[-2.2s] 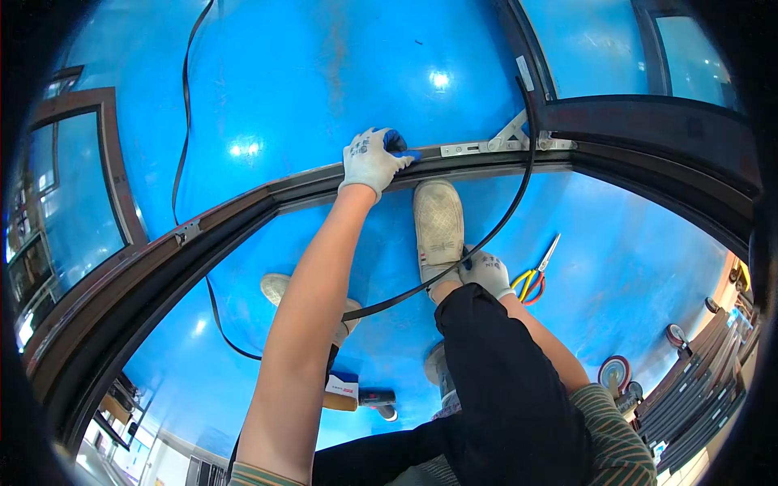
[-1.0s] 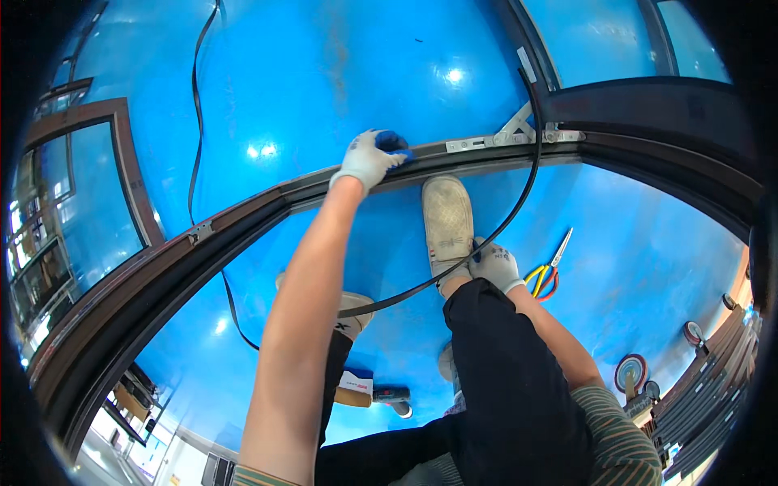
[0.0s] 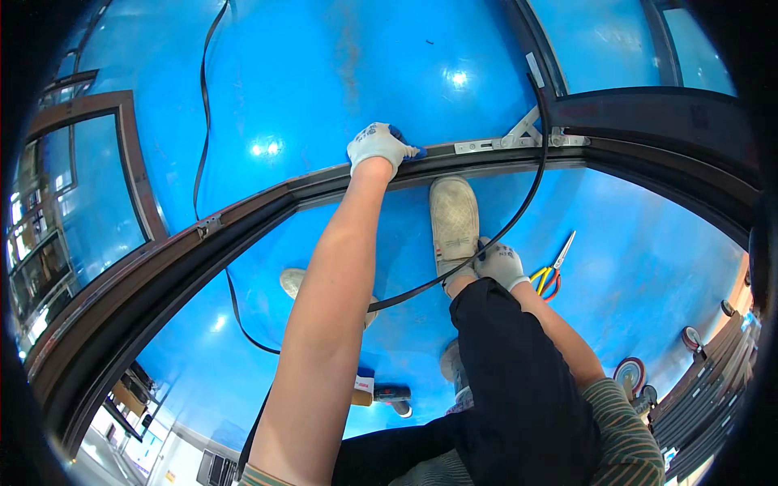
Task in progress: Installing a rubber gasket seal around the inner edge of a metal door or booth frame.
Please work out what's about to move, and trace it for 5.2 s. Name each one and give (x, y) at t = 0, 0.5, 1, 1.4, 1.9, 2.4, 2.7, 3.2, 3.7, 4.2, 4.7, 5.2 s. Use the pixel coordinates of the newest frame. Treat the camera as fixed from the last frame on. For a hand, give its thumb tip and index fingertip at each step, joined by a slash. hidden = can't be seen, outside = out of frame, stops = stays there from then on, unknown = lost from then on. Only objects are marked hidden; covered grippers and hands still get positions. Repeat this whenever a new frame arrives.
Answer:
long black rubber gasket strip: (438, 281) (436, 283) (436, 283) (437, 282) (437, 282) (435, 283) (434, 283) (438, 280) (448, 279) (416, 247) (399, 283) (426, 287)
left hand: (411, 154)/(397, 152) (398, 164)/(395, 150) (398, 164)/(397, 155) (394, 165)/(392, 154) (399, 156)/(390, 149) (395, 163)/(388, 156) (392, 164)/(388, 155) (391, 151)/(375, 147) (423, 153)/(391, 146) (341, 179)/(328, 169) (484, 235)/(472, 199) (374, 159)/(383, 149)
right hand: (475, 256)/(479, 251) (475, 254)/(479, 255) (474, 253)/(478, 254) (474, 253)/(477, 254) (474, 254)/(478, 254) (475, 255)/(478, 256) (476, 255)/(479, 257) (477, 254)/(479, 255) (480, 253)/(482, 246) (509, 200)/(491, 187) (498, 186)/(488, 169) (516, 177)/(510, 165)

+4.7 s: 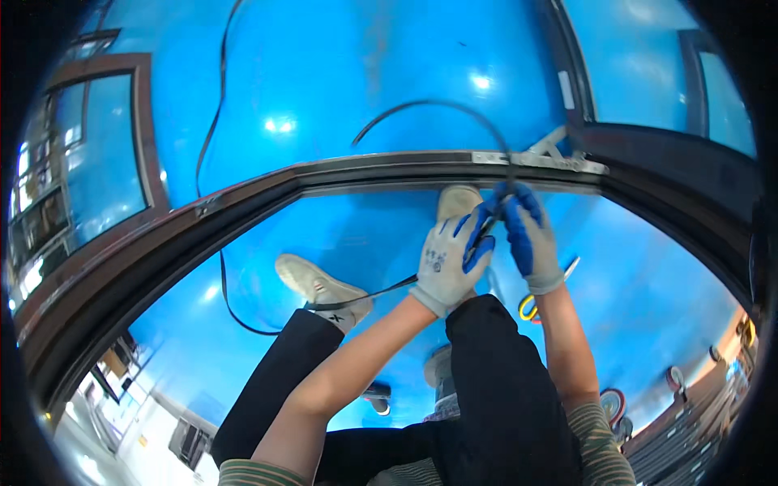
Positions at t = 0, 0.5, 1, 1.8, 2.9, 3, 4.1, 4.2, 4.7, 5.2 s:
long black rubber gasket strip: (395, 287) (421, 293) (411, 299) (408, 302) (411, 295) (413, 298) (425, 259) (425, 258) (428, 257) (438, 264)
left hand: (488, 250)/(481, 212) (387, 156)/(397, 147) (320, 165)/(328, 158) (331, 163)/(335, 181) (362, 177)/(315, 171) stops
right hand: (509, 203)/(502, 184) (529, 196)/(525, 182) (483, 174)/(478, 154) (466, 170)/(463, 157) (484, 167)/(486, 162) (489, 167)/(491, 162) (482, 161)/(487, 147) (482, 160)/(487, 147) (482, 172)/(487, 160) (485, 208)/(489, 187)

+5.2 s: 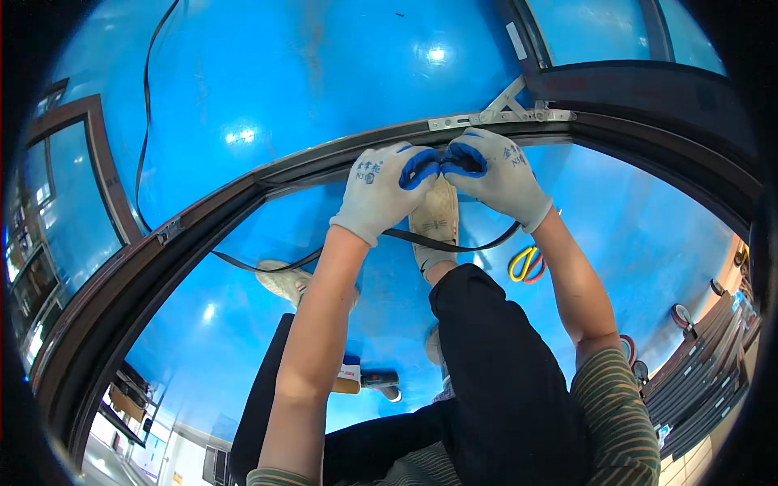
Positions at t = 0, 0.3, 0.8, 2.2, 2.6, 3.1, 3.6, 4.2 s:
long black rubber gasket strip: (413, 238) (432, 242) (432, 242) (426, 240) stops
scissors with yellow and red handles: (535, 255) (535, 255) (536, 249) (472, 223) stops
left hand: (430, 173)/(425, 157) (436, 177)/(428, 167) (430, 180)/(422, 180) stops
right hand: (452, 172)/(452, 150) (516, 189)/(529, 168) (522, 265)/(540, 253) (462, 244)/(474, 222) stops

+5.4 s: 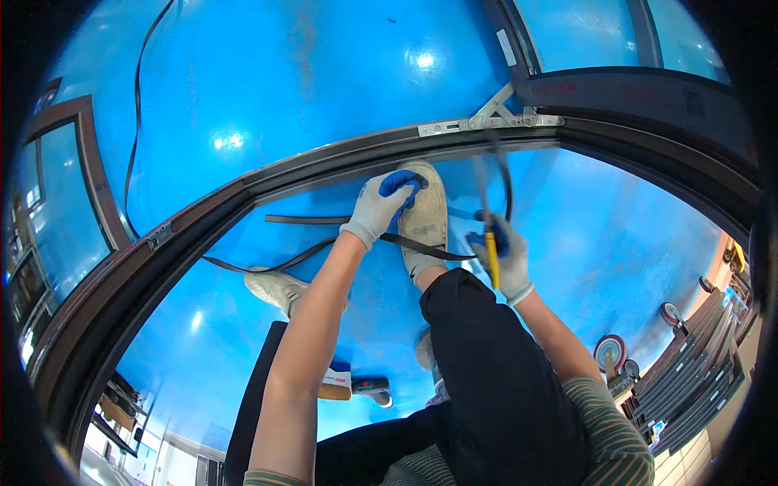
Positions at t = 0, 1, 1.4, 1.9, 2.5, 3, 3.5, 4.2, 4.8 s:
short black rubber gasket piece: (334, 220) (320, 238) (310, 288) hidden hidden hidden hidden hidden hidden
scissors with yellow and red handles: (489, 228) (534, 254) (534, 254) (534, 254) hidden hidden hidden hidden hidden
left hand: (409, 188)/(417, 183) (414, 234)/(414, 216) (342, 160)/(352, 140) unknown
right hand: (477, 239)/(484, 221) (502, 315)/(508, 315) (518, 277)/(514, 271) (634, 251)/(627, 231) unknown

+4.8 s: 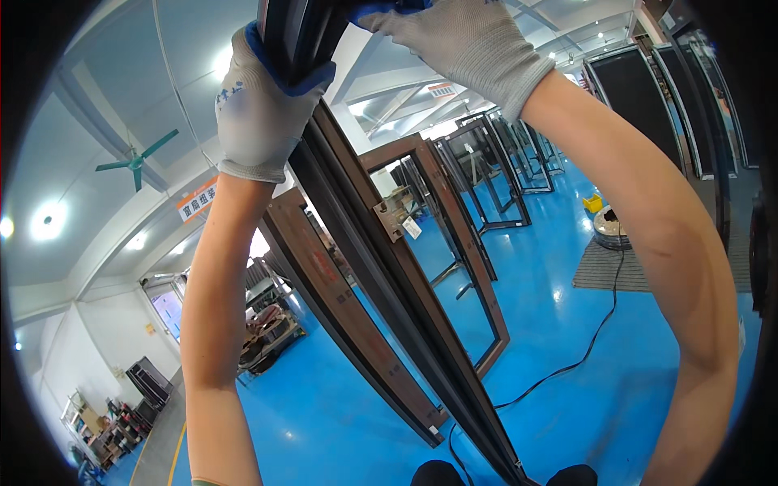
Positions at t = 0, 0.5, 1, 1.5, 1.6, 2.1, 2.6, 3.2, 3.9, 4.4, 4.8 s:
short black rubber gasket piece: (333, 27) (325, 32) outside outside outside outside outside outside outside outside outside
left hand: (332, 68)/(276, 36) (329, 64)/(272, 26) (337, 69)/(279, 42) (343, 73)/(285, 49) (344, 72)/(286, 50) (348, 71)/(285, 53) (345, 69)/(283, 54) (344, 69)/(281, 53) (348, 71)/(284, 51) (350, 63)/(279, 50) (351, 61)/(274, 57)
right hand: (379, 21)/(391, 27) (345, 42)/(352, 29) outside outside outside outside outside outside outside outside outside

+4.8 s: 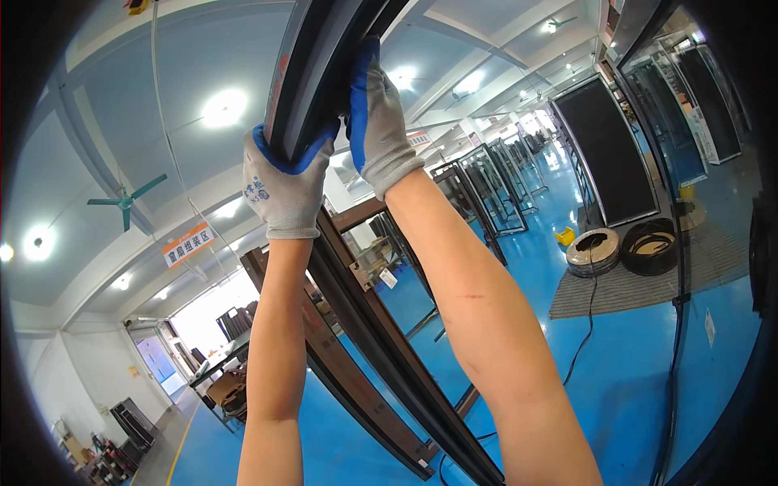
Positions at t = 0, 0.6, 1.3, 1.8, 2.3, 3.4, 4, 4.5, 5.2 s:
short black rubber gasket piece: (343, 83) (346, 95) (339, 91) (341, 89) (336, 89) (336, 100) (328, 99) (333, 88) (331, 92)
left hand: (334, 140)/(273, 133) (340, 126)/(278, 124) (337, 121)/(275, 120) (342, 114)/(277, 115) (341, 114)/(278, 116) (332, 136)/(281, 119) (335, 127)/(277, 121) (333, 116)/(281, 119) (330, 130)/(278, 121)
right hand: (359, 58)/(343, 55) (384, 64)/(339, 66) (354, 57)/(330, 66) (361, 72)/(329, 60) (354, 81)/(338, 80) (369, 76)/(340, 78) (353, 108)/(339, 95) (354, 103)/(340, 86) (349, 85)/(337, 70)

